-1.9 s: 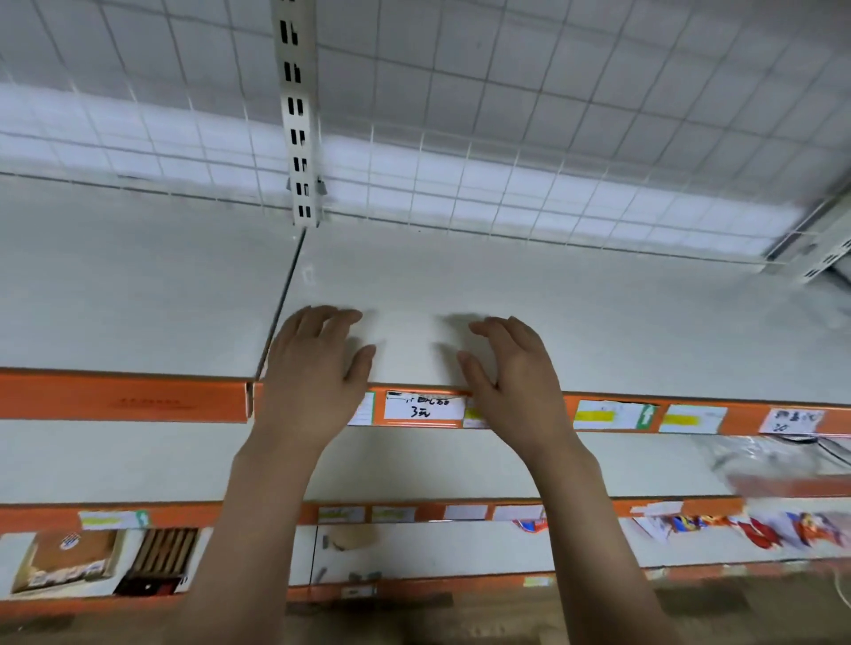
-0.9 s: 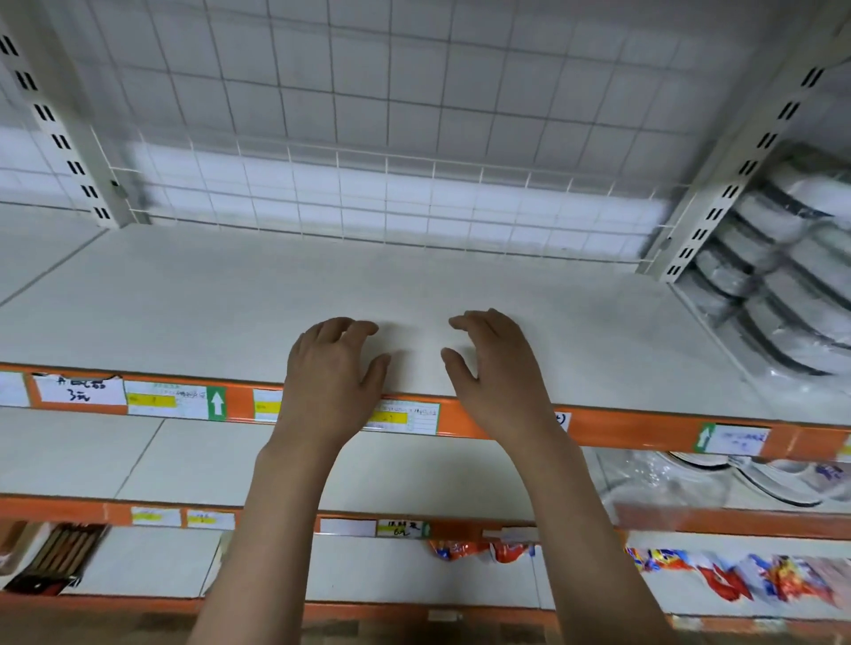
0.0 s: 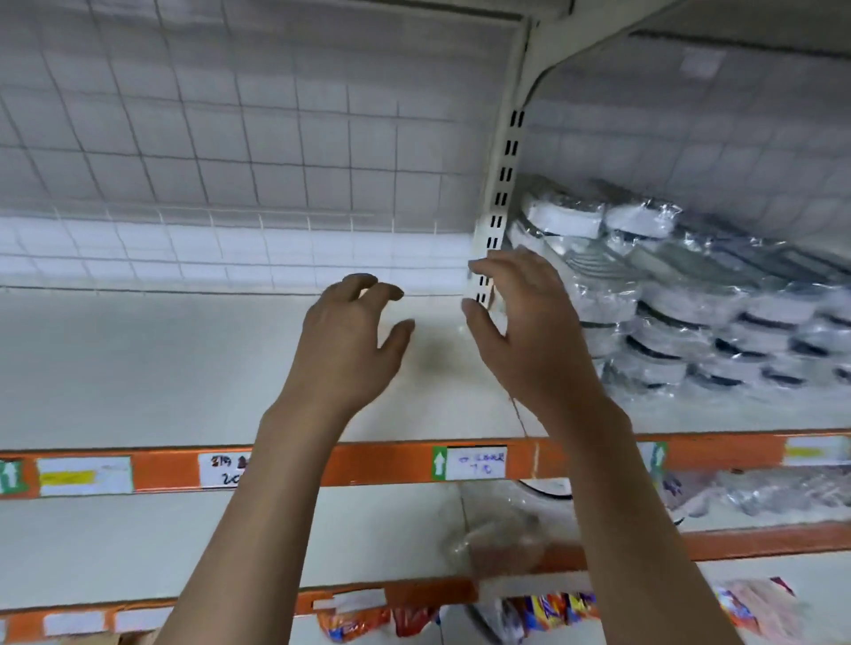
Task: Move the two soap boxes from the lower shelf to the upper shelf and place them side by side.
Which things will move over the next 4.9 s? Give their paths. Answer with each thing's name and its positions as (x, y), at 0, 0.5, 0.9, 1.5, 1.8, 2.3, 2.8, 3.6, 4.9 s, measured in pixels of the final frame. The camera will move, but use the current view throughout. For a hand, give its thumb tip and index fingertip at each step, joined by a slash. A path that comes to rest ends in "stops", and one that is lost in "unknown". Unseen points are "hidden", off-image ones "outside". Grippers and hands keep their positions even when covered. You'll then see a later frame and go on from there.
wrapped grey-green soap box: (593, 277) (564, 275) (556, 283) (561, 267) (500, 294) (256, 364) outside outside outside
wrapped grey-green soap box: (686, 279) (700, 276) (687, 282) (722, 268) (678, 284) (357, 341) outside outside outside
left hand: (408, 318)/(394, 292) (621, 294)/(603, 227) (629, 333)/(627, 244) (618, 302)/(627, 225) (548, 339)/(548, 256) (255, 399)/(225, 329) outside outside outside
right hand: (472, 298)/(475, 266) (644, 289)/(651, 241) (644, 338)/(649, 243) (697, 310)/(699, 222) (645, 338)/(666, 241) (374, 393)/(384, 306) (44, 396)/(60, 295) outside outside

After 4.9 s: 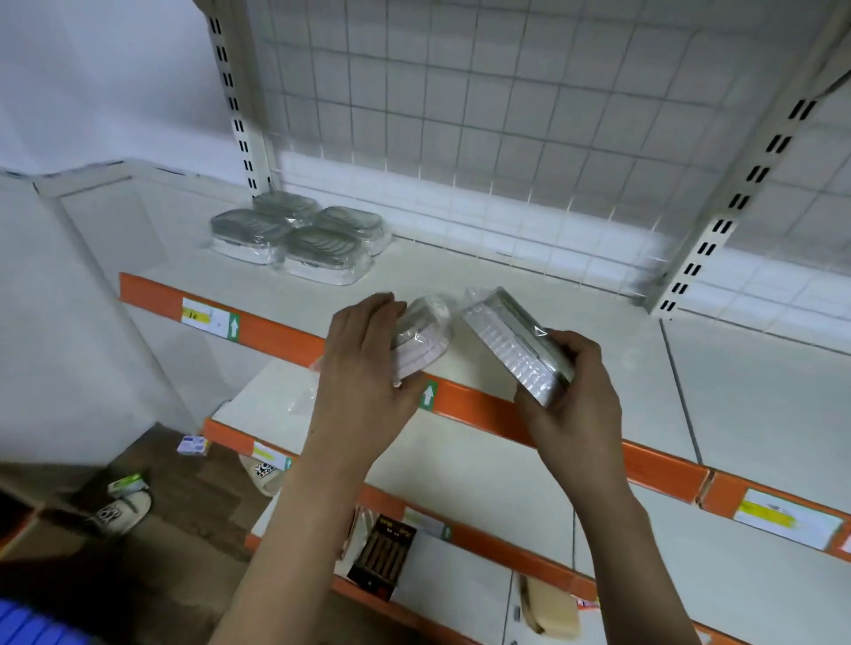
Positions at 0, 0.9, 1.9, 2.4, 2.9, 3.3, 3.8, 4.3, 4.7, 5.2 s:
wrapped grey-green soap box: (412, 338) (225, 255) (152, 227) (148, 231) (159, 230) (153, 229) (206, 251) (206, 251) (206, 251) hidden
wrapped grey-green soap box: (519, 346) (366, 292) (290, 282) (288, 285) (289, 279) (284, 281) (287, 285) (287, 285) hidden hidden
left hand: (410, 363)/(398, 307) (255, 303)/(262, 258) (214, 278)/(226, 262) (209, 279)/(219, 271) (222, 278)/(227, 269) (234, 269)/(237, 263) (404, 329)/(400, 324) (530, 387)/(526, 371) (561, 383)/(553, 367) outside
right hand: (524, 389)/(546, 332) (369, 312)/(378, 266) (258, 288)/(277, 277) (260, 291)/(271, 286) (261, 283)/(274, 277) (261, 279)/(282, 271) (477, 364)/(483, 348) (623, 427)/(620, 407) (651, 412)/(647, 387) outside

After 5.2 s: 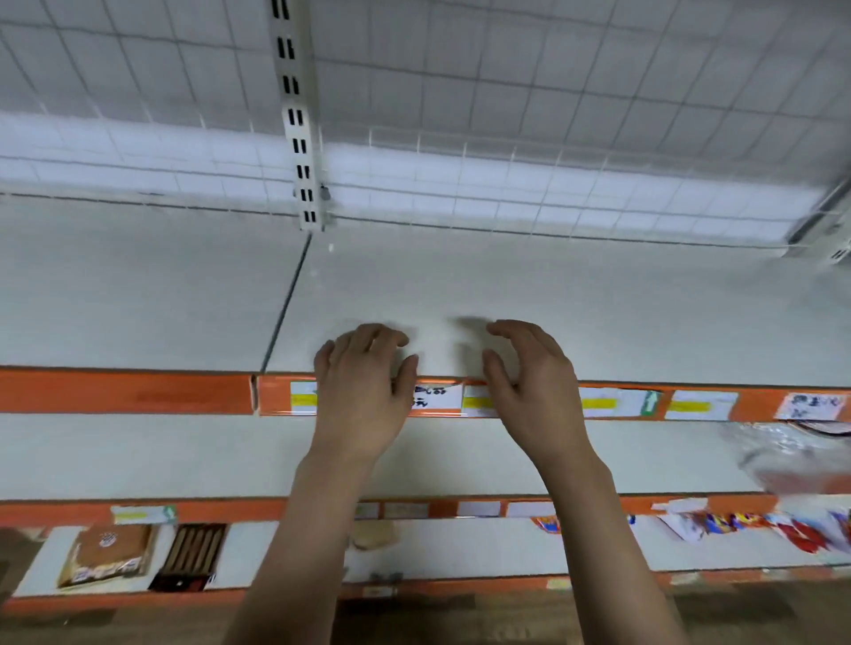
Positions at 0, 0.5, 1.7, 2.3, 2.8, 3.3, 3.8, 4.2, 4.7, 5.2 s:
left hand: (407, 358)/(399, 356) (493, 348)/(472, 323) (837, 368)/(800, 354) outside outside outside outside outside outside outside
right hand: (491, 352)/(488, 331) (568, 364)/(559, 337) outside outside outside outside outside outside outside outside

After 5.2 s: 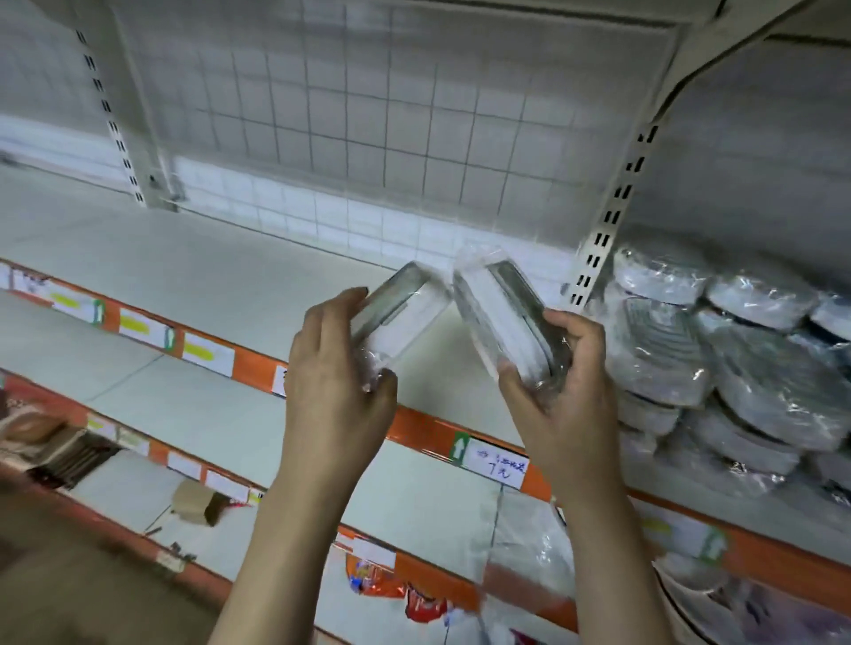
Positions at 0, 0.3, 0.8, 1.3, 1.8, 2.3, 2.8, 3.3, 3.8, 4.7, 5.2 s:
wrapped grey-green soap box: (395, 317) (216, 304) (15, 275) outside outside outside outside outside outside outside outside
wrapped grey-green soap box: (509, 323) (305, 303) (128, 265) (78, 209) outside outside outside outside outside outside outside
left hand: (376, 375)/(361, 290) (147, 354)/(150, 280) outside outside outside outside outside outside outside outside outside
right hand: (501, 370)/(539, 314) (288, 351)/(314, 271) (103, 300)/(115, 240) (61, 228)/(69, 184) outside outside outside outside outside outside outside

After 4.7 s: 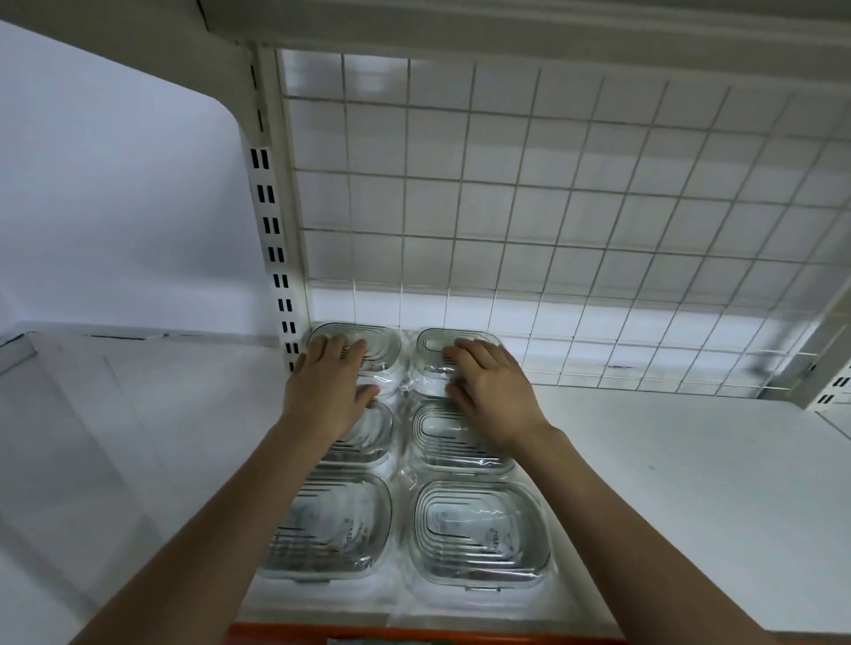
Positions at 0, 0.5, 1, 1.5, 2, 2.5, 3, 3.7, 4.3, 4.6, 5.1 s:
left hand: (377, 379)/(361, 332) (487, 384)/(459, 342) (846, 620)/(811, 577) outside outside outside outside outside outside outside outside
right hand: (453, 389)/(450, 354) (522, 411)/(522, 356) outside outside outside outside outside outside outside outside outside

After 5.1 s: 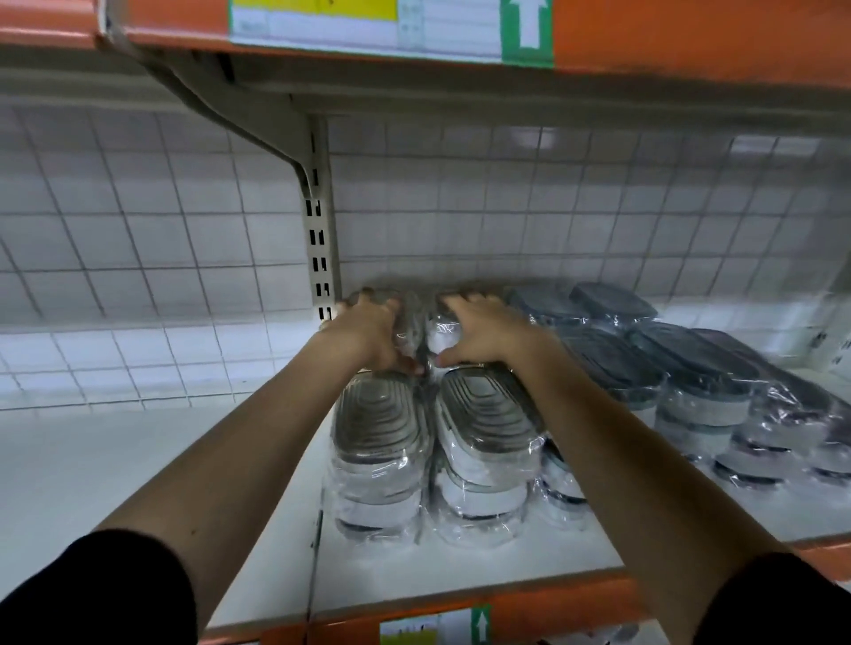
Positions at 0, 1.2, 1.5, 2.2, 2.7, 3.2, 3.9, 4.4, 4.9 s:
wrapped grey-green soap box: (392, 327) (378, 316) (270, 394) outside outside outside outside outside outside
wrapped grey-green soap box: (459, 327) (468, 313) (386, 374) outside outside outside outside outside outside
left hand: (422, 378)/(398, 304) (391, 357)/(372, 274) (310, 463)/(257, 362) outside outside outside unknown
right hand: (433, 365)/(439, 292) (452, 362)/(476, 267) (370, 453)/(405, 330) outside outside outside outside outside outside

